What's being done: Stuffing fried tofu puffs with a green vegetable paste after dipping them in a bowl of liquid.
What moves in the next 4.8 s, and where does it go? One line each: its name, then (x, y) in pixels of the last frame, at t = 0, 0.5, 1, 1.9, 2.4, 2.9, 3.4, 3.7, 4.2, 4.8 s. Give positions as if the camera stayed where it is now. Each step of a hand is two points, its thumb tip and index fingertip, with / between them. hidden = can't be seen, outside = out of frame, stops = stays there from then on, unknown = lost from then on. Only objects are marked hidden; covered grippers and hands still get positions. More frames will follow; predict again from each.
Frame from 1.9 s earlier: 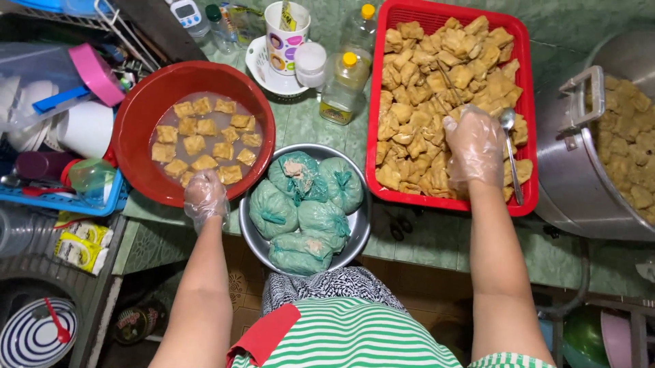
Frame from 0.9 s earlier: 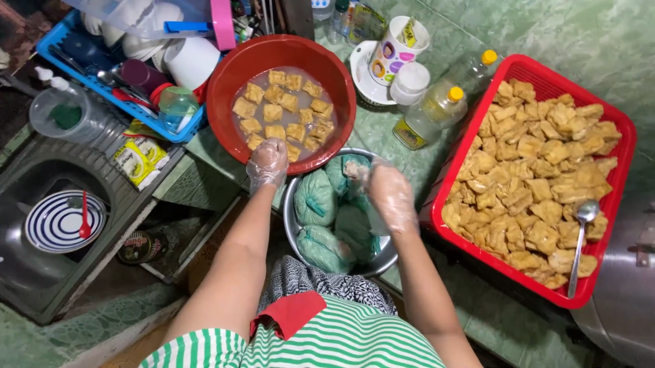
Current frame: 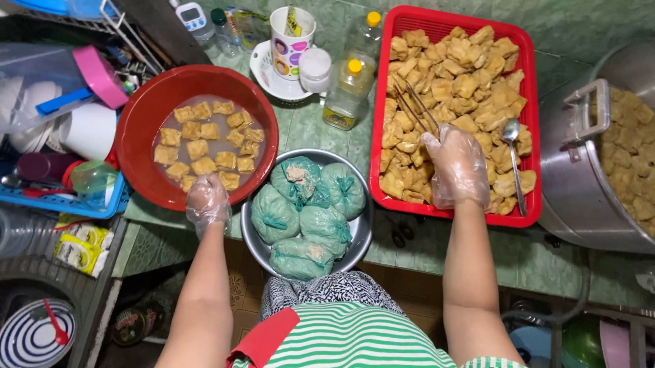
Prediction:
metal tongs: (417, 109) (379, 110) (267, 167) (417, 111) (424, 103) (261, 172) (341, 117) (478, 120) (463, 106) (260, 178)
fried tofu puff: (398, 85) (340, 59) (241, 156) hidden hidden hidden hidden hidden hidden hidden
fried tofu puff: hidden hidden hidden hidden (400, 81) (234, 157) hidden hidden hidden hidden
fried tofu puff: hidden hidden hidden hidden hidden hidden hidden hidden (447, 68) (235, 166)
right hand: (421, 139)/(438, 147) (385, 146)/(399, 137) (287, 177)/(295, 176) (417, 147)/(427, 157) (429, 136)/(438, 143) (288, 190)/(294, 196) (352, 152)/(364, 144) (474, 149)/(482, 155) (458, 141)/(467, 146) (272, 187)/(278, 183)

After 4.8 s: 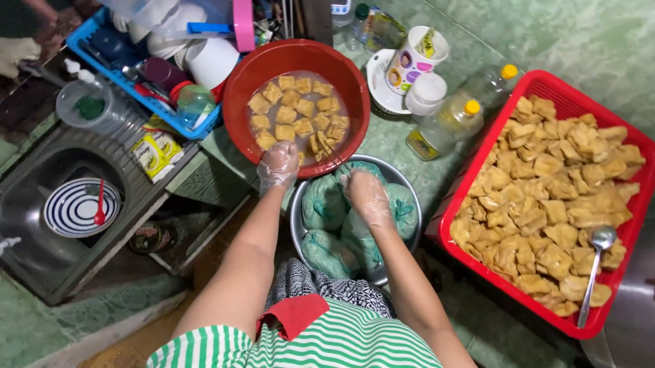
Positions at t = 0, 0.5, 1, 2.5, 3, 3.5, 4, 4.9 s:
metal tongs: (336, 166) (471, 142) (567, 214) (503, 146) (563, 208) (577, 188) (347, 147) (370, 134)
fried tofu puff: hidden hidden hidden hidden (565, 171) (570, 136) (318, 120) hidden
right hand: (344, 179)/(348, 177) (465, 177)/(477, 175) (550, 240)/(547, 257) (494, 188)/(507, 185) (550, 232)/(545, 258) (572, 223)/(573, 228) (361, 158)/(370, 168) (371, 148)/(374, 153)

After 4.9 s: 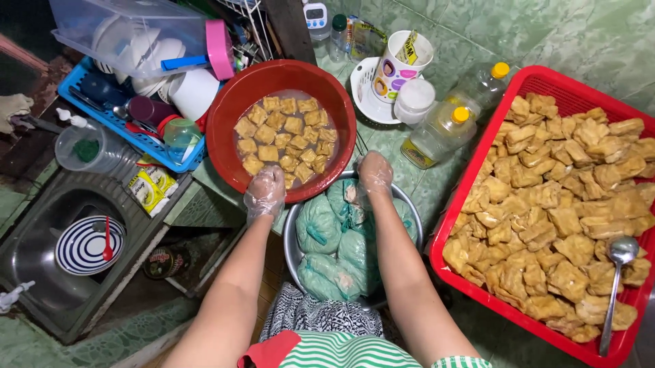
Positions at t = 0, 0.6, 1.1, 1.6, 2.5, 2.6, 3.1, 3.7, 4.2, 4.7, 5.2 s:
metal tongs: (359, 148) (352, 176) (378, 192) (464, 183) (540, 246) stops
handful of soaked tofu puffs: hidden hidden hidden hidden hidden hidden (278, 134) (286, 154) (277, 142) (268, 149) (281, 157)
left hand: (279, 172)/(276, 185) (279, 171)/(279, 183) (290, 146)/(281, 134) (326, 157)/(321, 131) (291, 163)/(293, 152) (286, 158)/(286, 149) (271, 90)/(261, 91) (284, 120)/(281, 126) (255, 96)/(256, 97) (276, 116)/(284, 121) (240, 132)/(246, 120)
right hand: (361, 164)/(365, 168) (340, 189)/(356, 187) (356, 198)/(378, 184) (420, 211)/(462, 212) (377, 155)/(383, 144) (330, 147)/(336, 138) (269, 100)/(285, 114) (286, 134)/(291, 138) (310, 99)/(325, 95) (263, 125)/(266, 129) (301, 137)/(310, 159)

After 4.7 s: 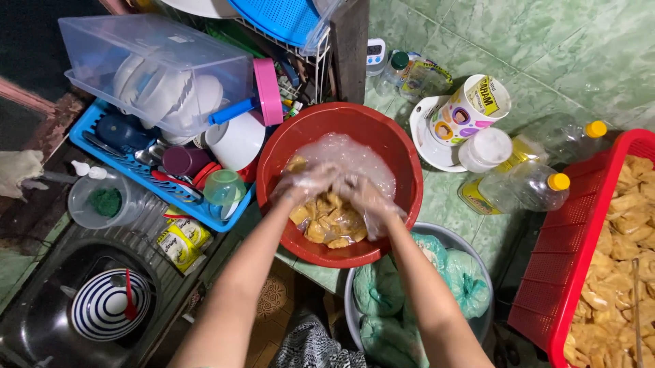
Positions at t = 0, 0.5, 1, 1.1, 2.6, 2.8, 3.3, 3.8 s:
handful of soaked tofu puffs: (331, 210) (333, 209) (333, 203) (335, 203) (331, 215) (335, 209) (337, 218) (337, 223)
left hand: (336, 171)/(340, 171) (289, 184)/(297, 171) (340, 171)/(333, 177) (341, 175)/(332, 178) (332, 189)/(333, 185) (312, 170)/(302, 164) (316, 206)/(305, 182) (353, 188)/(343, 192)
right hand: (330, 187)/(331, 190) (355, 185)/(360, 206) (327, 180)/(336, 180) (329, 182)/(339, 175) (334, 198)/(338, 197) (361, 173)/(367, 171) (345, 187)/(349, 185) (332, 193)/(344, 195)

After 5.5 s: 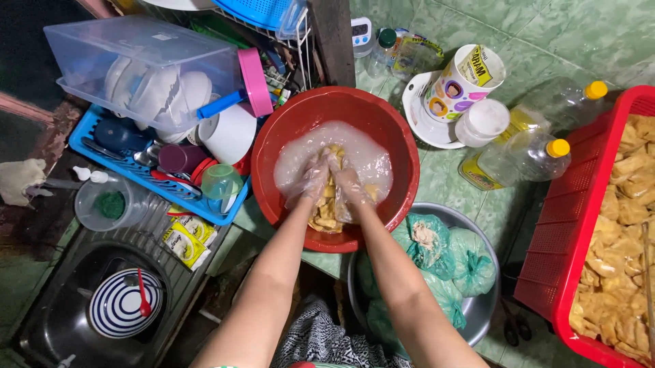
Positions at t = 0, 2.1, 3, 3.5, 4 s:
left hand: (327, 150)/(322, 159) (326, 154)/(320, 153) (284, 181)/(319, 186) (331, 171)/(313, 180) (303, 146)/(293, 149)
right hand: (322, 163)/(334, 165) (336, 157)/(341, 151) (326, 178)/(330, 190) (330, 180)/(335, 191) (358, 147)/(369, 148)

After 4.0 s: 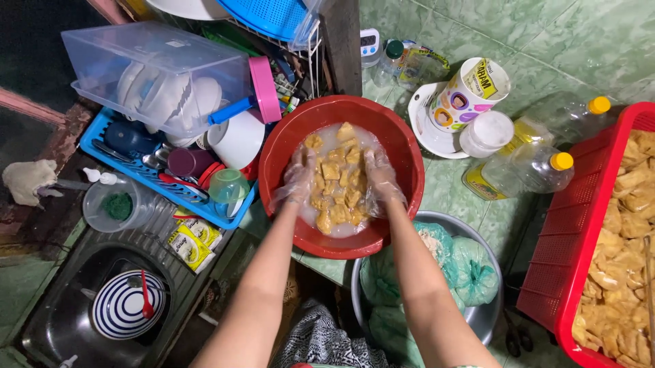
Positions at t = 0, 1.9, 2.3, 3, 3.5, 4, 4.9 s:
left hand: (311, 147)/(301, 150) (316, 141)/(308, 145) (329, 149)/(323, 154) (303, 152)/(294, 149) (332, 180)/(312, 195) (325, 178)/(305, 175) (325, 189)/(325, 181)
right hand: (365, 150)/(375, 150) (318, 140)/(324, 142) (317, 156)/(324, 159) (366, 149)/(370, 146) (355, 177)/(362, 181) (376, 183)/(378, 172) (334, 187)/(342, 188)

